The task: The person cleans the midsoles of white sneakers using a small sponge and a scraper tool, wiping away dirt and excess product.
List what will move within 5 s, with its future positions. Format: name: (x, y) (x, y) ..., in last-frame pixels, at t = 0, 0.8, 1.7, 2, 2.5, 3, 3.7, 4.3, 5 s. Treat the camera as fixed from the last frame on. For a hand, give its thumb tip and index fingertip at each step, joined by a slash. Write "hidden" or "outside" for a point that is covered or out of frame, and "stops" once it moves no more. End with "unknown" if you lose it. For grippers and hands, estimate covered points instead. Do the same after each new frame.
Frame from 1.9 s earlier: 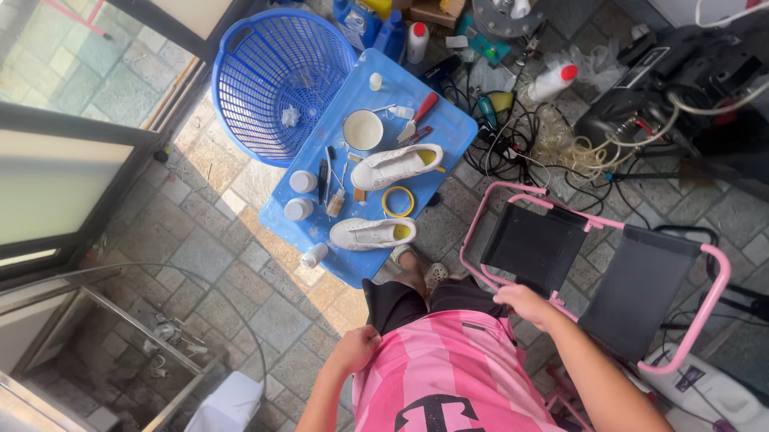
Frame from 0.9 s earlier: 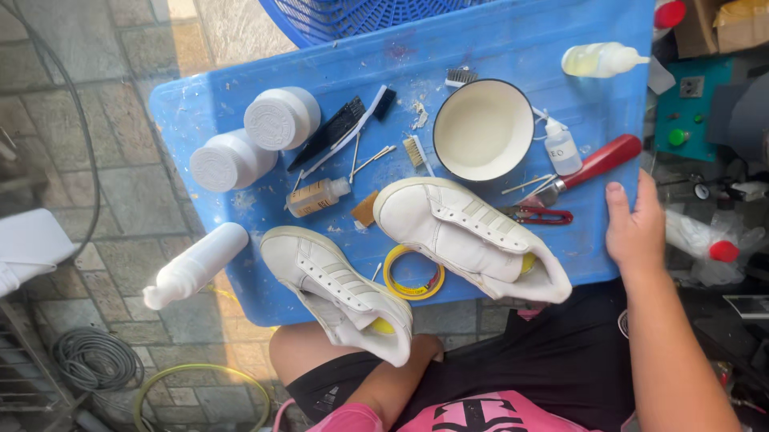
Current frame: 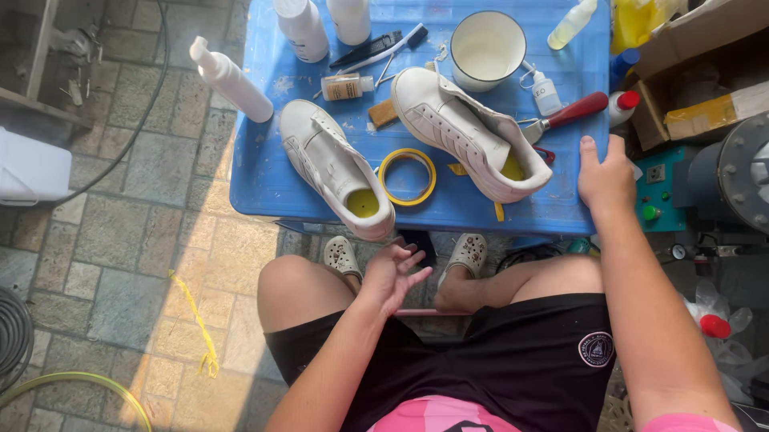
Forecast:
blue plastic table: (421, 102) (394, 97) (391, 109) (388, 109) (383, 105) (368, 83) (354, 42) (366, 47) (368, 72)
left hand: (403, 247)/(405, 235) (379, 204)/(389, 191) (381, 220)/(391, 205) (377, 219)/(389, 204) (378, 221)/(390, 206) (380, 225)/(389, 213) (377, 223)/(393, 213) (389, 215)/(404, 205) (382, 214)/(404, 204)
right hand: (585, 139)/(601, 141) (553, 78)/(567, 81) (546, 86)/(561, 85) (545, 83)/(559, 81) (544, 84)/(560, 81) (542, 86)/(560, 83) (544, 86)/(561, 84) (548, 74)/(559, 69) (547, 66)/(560, 63)

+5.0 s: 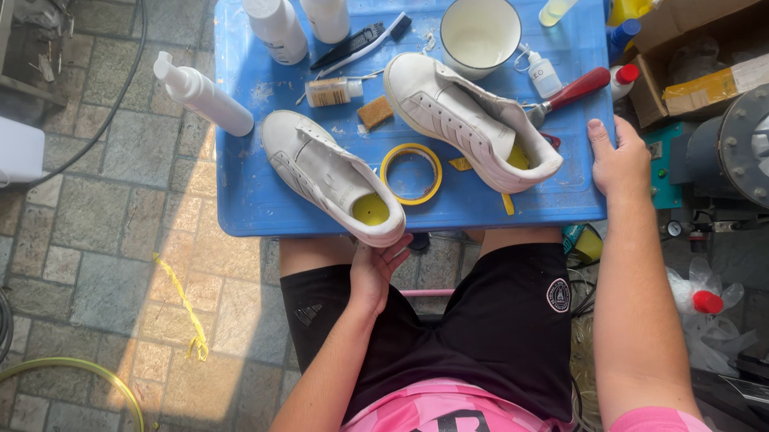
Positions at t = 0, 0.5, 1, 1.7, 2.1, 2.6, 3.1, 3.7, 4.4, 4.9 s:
white sneaker with yellow insole: (333, 176) (333, 176) (333, 176) (333, 176) (333, 176) (333, 176) (333, 176) (337, 177) (350, 167) (350, 158)
left hand: (365, 230)/(391, 221) (366, 228)/(394, 223) (370, 232)/(394, 226) (370, 238)/(391, 231) (370, 234)/(390, 229) (367, 238)/(391, 232) (370, 243)/(380, 247) (363, 201)/(329, 153) (330, 147)/(337, 125) (323, 158)/(326, 132)
right hand: (595, 117)/(606, 115) (593, 117)/(604, 114) (598, 115)/(609, 111) (599, 122)/(612, 118) (596, 123)/(609, 120) (592, 123)/(604, 118) (590, 126)/(604, 123) (597, 125)/(617, 120) (592, 129)/(611, 119) (588, 133)/(601, 121)

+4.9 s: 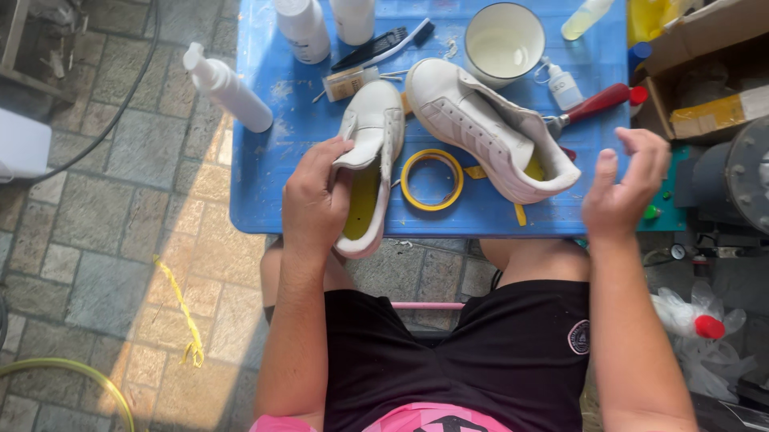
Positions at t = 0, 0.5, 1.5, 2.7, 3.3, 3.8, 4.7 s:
white sneaker with yellow insole: (368, 166) (381, 175) (394, 180) (374, 173) (359, 174) (393, 231) (408, 230)
white sneaker with yellow insole: (491, 130) (499, 132) (503, 138) (511, 146) stops
small yellow-handled scraper: (519, 212) (519, 212) (519, 212) (517, 211) (487, 236) (482, 245) hidden
left hand: (344, 166)/(349, 141) (363, 137)/(357, 141) (388, 165)/(374, 114) (338, 111)/(305, 98) (387, 187)/(358, 158) (408, 253)/(400, 224) (414, 356)/(406, 337)
right hand: (605, 148)/(618, 136) (524, 181)/(575, 157) (533, 195)/(577, 179) (515, 218)/(519, 202) (479, 237)/(480, 229) (469, 244)/(476, 228) (448, 227)/(462, 198)

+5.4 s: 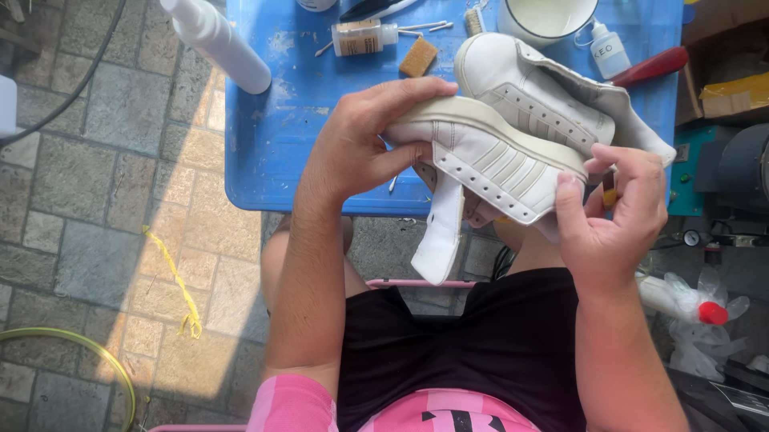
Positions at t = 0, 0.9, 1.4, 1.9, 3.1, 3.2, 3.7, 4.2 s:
small yellow-handled scraper: (609, 196) (491, 158) hidden hidden (476, 164) (474, 164) (495, 161) (494, 161)
left hand: (431, 154)/(450, 86) (456, 181)/(457, 116) (459, 181)/(460, 121) (458, 176)/(457, 124) (453, 175)/(455, 124) stops
right hand: (564, 177)/(599, 156) (478, 162)/(482, 143) (480, 170)/(478, 149) (502, 164)/(478, 143) (473, 171)/(474, 155) (470, 174)/(470, 155) (467, 173)/(466, 153) (466, 180)/(452, 152)

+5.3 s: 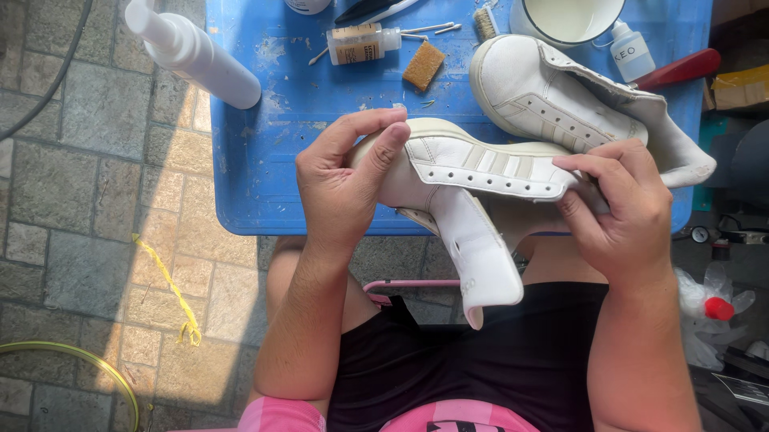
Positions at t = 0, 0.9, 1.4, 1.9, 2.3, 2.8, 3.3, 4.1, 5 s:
white sneaker with yellow insole: (475, 178) (445, 192) (433, 187) (437, 183) (439, 184) (441, 184) (451, 194) (453, 212) (454, 210)
small yellow-handled scraper: hidden hidden (463, 219) (479, 216) (488, 216) (477, 212) (482, 206) (491, 195) (494, 194)
left hand: (405, 134)/(401, 115) (377, 184)/(346, 89) (395, 188)/(350, 94) (398, 186)/(359, 96) (401, 184)/(363, 96) (402, 185)/(369, 96) (409, 193)/(388, 88) (433, 222)/(451, 110) (439, 223)/(451, 111)
right hand: (555, 187)/(564, 160) (575, 204)/(588, 187) (446, 229)/(446, 205) (442, 223)/(442, 199) (442, 219)/(444, 198) (450, 224)/(452, 203) (481, 229)/(473, 209) (475, 209)/(482, 184) (479, 204)/(485, 185)

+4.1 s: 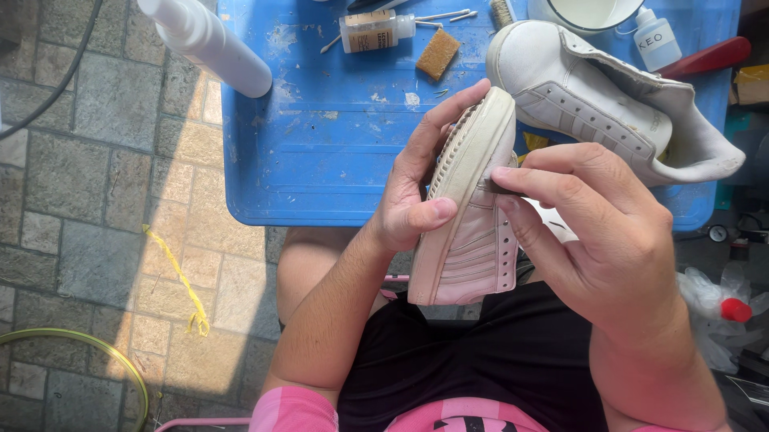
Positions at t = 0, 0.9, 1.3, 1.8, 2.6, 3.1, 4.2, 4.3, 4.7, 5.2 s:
white sneaker with yellow insole: (471, 202) (473, 200) (384, 142) (371, 134) (409, 133) stops
white sneaker with yellow insole: (610, 103) (610, 103) (610, 103) (624, 102) (634, 144) (521, 153) (549, 197) (550, 200) (557, 215) (559, 221)
small yellow-handled scraper: (514, 182) (516, 182) hidden hidden (728, 206) (744, 315) (668, 239) (674, 240) (658, 214) (661, 231)
left hand: (451, 211)/(470, 96) (458, 212)/(470, 97) (315, 108)/(333, 50) (320, 85)/(313, 48) (480, 198)/(438, 162) (441, 160)/(541, 120) (477, 179)/(522, 164) (478, 188)/(520, 162) (504, 206)/(520, 149) (493, 205)/(517, 157)
right hand: (496, 198)/(506, 171) (500, 193)/(508, 172) (651, 175)/(667, 185) (621, 155)/(677, 169) (660, 189)/(717, 218) (655, 298)/(734, 318) (574, 236)/(639, 242) (578, 233)/(645, 243) (597, 213)/(640, 226) (583, 233)/(636, 233)

